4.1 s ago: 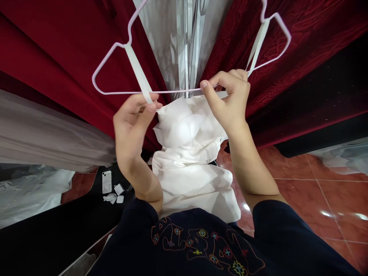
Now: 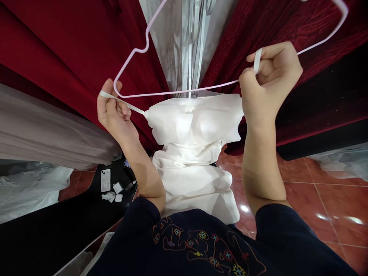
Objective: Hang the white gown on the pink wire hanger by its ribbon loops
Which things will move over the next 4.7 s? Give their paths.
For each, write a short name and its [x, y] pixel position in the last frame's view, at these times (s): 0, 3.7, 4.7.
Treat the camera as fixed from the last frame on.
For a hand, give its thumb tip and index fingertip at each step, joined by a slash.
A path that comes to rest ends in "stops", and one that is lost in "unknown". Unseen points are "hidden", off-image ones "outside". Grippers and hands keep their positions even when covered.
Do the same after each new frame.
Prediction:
pink wire hanger: [213, 87] [205, 92] [187, 95]
left hand: [113, 99]/[110, 83] [117, 85]/[127, 93] [39, 72]/[96, 60]
right hand: [245, 76]/[249, 64] [272, 58]/[251, 59] [203, 96]/[206, 97]

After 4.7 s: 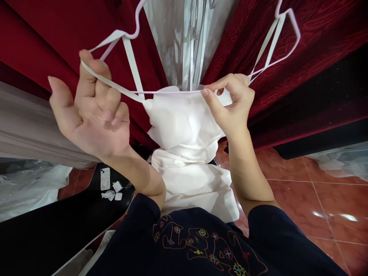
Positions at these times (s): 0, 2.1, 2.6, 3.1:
pink wire hanger: [190, 92] [204, 87] [206, 87] [208, 88]
white gown with ribbon loops: [190, 155] [198, 155] [195, 155] [195, 156]
left hand: [35, 65]/[96, 53] [127, 85]/[147, 98] [128, 100]/[131, 84] [111, 88]/[105, 69]
right hand: [206, 93]/[209, 95] [239, 74]/[242, 62] unknown

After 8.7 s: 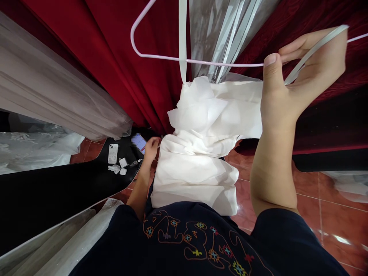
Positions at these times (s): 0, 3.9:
pink wire hanger: [241, 65] [231, 70]
white gown with ribbon loops: [198, 147] [209, 139]
left hand: [161, 137]/[161, 135] outside
right hand: [270, 64]/[279, 56] [252, 72]/[253, 77]

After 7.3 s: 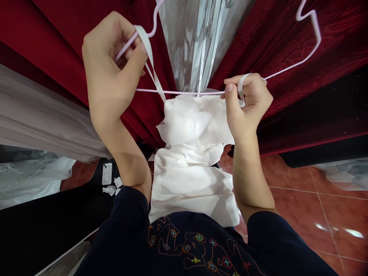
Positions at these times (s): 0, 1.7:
pink wire hanger: [207, 94] [223, 85]
white gown with ribbon loops: [194, 156] [204, 153]
right hand: [231, 91]/[223, 89] [252, 77]/[245, 65]

